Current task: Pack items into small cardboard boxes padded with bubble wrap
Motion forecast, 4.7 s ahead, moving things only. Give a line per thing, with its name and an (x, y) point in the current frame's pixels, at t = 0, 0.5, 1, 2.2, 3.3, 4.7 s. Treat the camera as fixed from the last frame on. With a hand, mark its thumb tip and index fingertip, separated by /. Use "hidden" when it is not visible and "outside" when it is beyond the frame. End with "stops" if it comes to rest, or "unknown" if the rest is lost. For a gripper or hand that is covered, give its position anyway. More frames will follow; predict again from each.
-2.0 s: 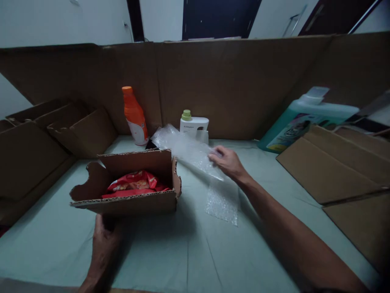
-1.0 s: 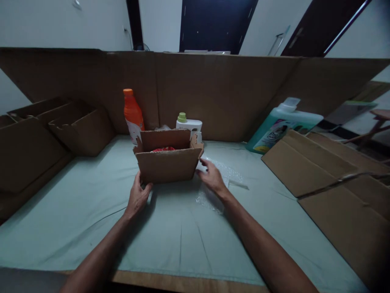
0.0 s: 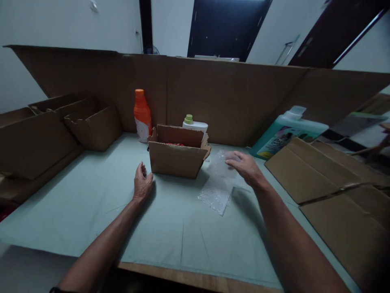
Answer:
long bubble wrap strips: (221, 179) (179, 218) (159, 234) (155, 223) (158, 220) (151, 233)
left hand: (153, 171)/(144, 162) (160, 211)/(153, 195) (156, 222)/(161, 210) (144, 230)/(143, 213) (142, 234)/(144, 219) (131, 278)/(134, 252)
right hand: (225, 161)/(222, 160) (167, 270)/(156, 247) (168, 205)/(161, 193) (161, 232)/(154, 223) (177, 197)/(177, 189) outside/(151, 282)

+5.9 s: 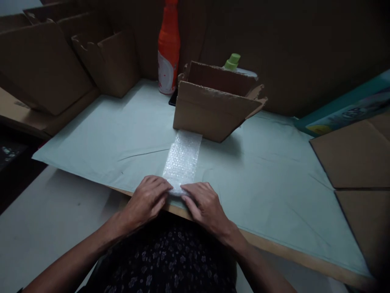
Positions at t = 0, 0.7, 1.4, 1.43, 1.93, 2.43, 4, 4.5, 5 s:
small cardboard box with red snack packet: (214, 103) (214, 103) (214, 103) (214, 103) (214, 103) (216, 117) (230, 123) (230, 123) (301, 151)
long bubble wrap strips: (182, 167) (185, 173) (187, 174) (188, 173) (226, 173) (330, 120) (236, 129) (236, 129) (307, 157)
left hand: (164, 192)/(173, 189) (172, 183)/(177, 168) (185, 174)/(177, 159) (186, 174)/(177, 158) (208, 130)/(214, 97) (203, 123)/(206, 132) unknown
right hand: (184, 195)/(178, 188) (190, 187)/(187, 175) (193, 178)/(190, 167) (193, 179)/(191, 167) (232, 171)/(226, 171) (380, 103)/(354, 94) (301, 163)/(291, 159) (245, 162)/(247, 143) (280, 179)/(283, 177)

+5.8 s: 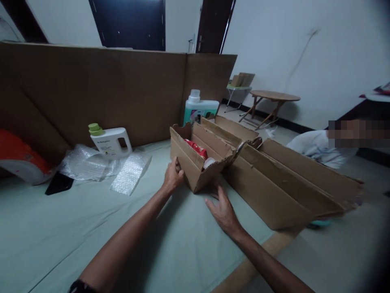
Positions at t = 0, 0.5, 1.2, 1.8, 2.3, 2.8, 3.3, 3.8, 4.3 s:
small cardboard box with red snack packet: (200, 156) (210, 149) (204, 146) stops
small cardboard box with cracker packet: outside outside outside outside outside (11, 271) outside outside outside
bubble wrap sheet: (130, 173) (130, 173) (130, 173) (130, 173) (130, 173) (130, 173) (130, 173) (122, 165) (127, 162)
left hand: (180, 170)/(177, 155) (198, 180)/(193, 163) (116, 247)/(118, 221) outside outside outside outside outside outside
right hand: (205, 196)/(212, 177) (211, 188)/(215, 173) (196, 197)/(196, 187) (99, 185)/(104, 175) (102, 182)/(106, 176) (105, 184)/(108, 173) (77, 234)/(76, 219) (125, 168)/(122, 170) (119, 180)/(114, 175)

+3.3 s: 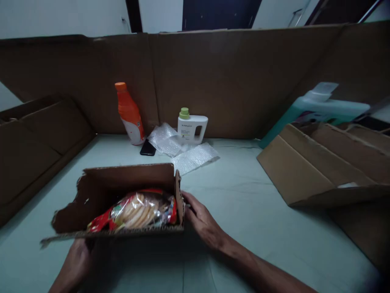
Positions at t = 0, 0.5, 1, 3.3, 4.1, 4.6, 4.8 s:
small cardboard box with cracker packet: (122, 210) (122, 210) (124, 211) (177, 189) (181, 165) stops
bubble wrap sheet: (196, 158) (195, 155) (204, 155) (258, 219) (243, 210) (223, 230) (205, 268)
left hand: (108, 233)/(107, 229) (118, 237)/(113, 228) (116, 238)/(113, 231) (155, 216)/(150, 203) (157, 195)/(148, 177) outside/(193, 251) outside/(199, 287)
right hand: (182, 203)/(174, 189) (200, 159)/(195, 160) (196, 168)/(191, 162) (250, 179)/(253, 178) (241, 204)/(232, 189) (226, 262)/(212, 254) outside/(197, 289)

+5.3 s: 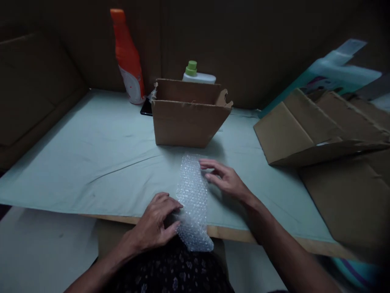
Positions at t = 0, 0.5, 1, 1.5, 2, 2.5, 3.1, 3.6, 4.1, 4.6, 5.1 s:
small cardboard box with cracker packet: (188, 116) (188, 116) (188, 116) (188, 116) (188, 116) (188, 116) (188, 116) (188, 116) (187, 153) (183, 163) (185, 162)
bubble wrap sheet: (193, 202) (193, 190) (194, 186) (196, 186) (198, 187) (195, 189) (190, 199) (206, 191) hidden hidden hidden
left hand: (177, 219)/(182, 212) (174, 200)/(178, 197) (182, 203)/(182, 188) (184, 210)/(191, 204) (186, 194)/(188, 188) (183, 196)/(186, 184) (187, 203)/(177, 180) (170, 126)/(168, 100) (145, 163)/(154, 160) (138, 182)/(149, 174) (139, 181)/(150, 176)
right hand: (206, 176)/(197, 166) (208, 208)/(206, 185) (205, 191)/(204, 197) (208, 205)/(209, 186) (206, 211)/(204, 197) (206, 207)/(204, 194) (198, 206)/(196, 193) (216, 188)/(211, 189) unknown

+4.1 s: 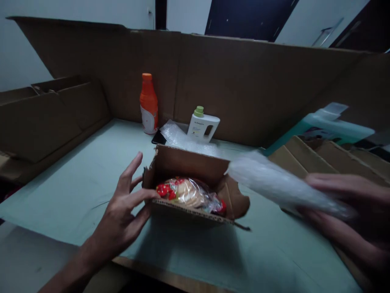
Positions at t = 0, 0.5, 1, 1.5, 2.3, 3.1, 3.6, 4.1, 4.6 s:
small cardboard box with cracker packet: (192, 191) (188, 200) (189, 198) (188, 189) (205, 203) outside outside (339, 239) (339, 239)
bubble wrap sheet: hidden hidden hidden (162, 174) (184, 183) hidden hidden hidden hidden
left hand: (152, 197)/(160, 195) (141, 215)/(154, 210) (143, 215)/(154, 211) (142, 208)/(131, 180) (180, 231)/(171, 199) outside/(299, 238) outside/(313, 261) (190, 218)/(195, 200) (142, 189)/(146, 179)

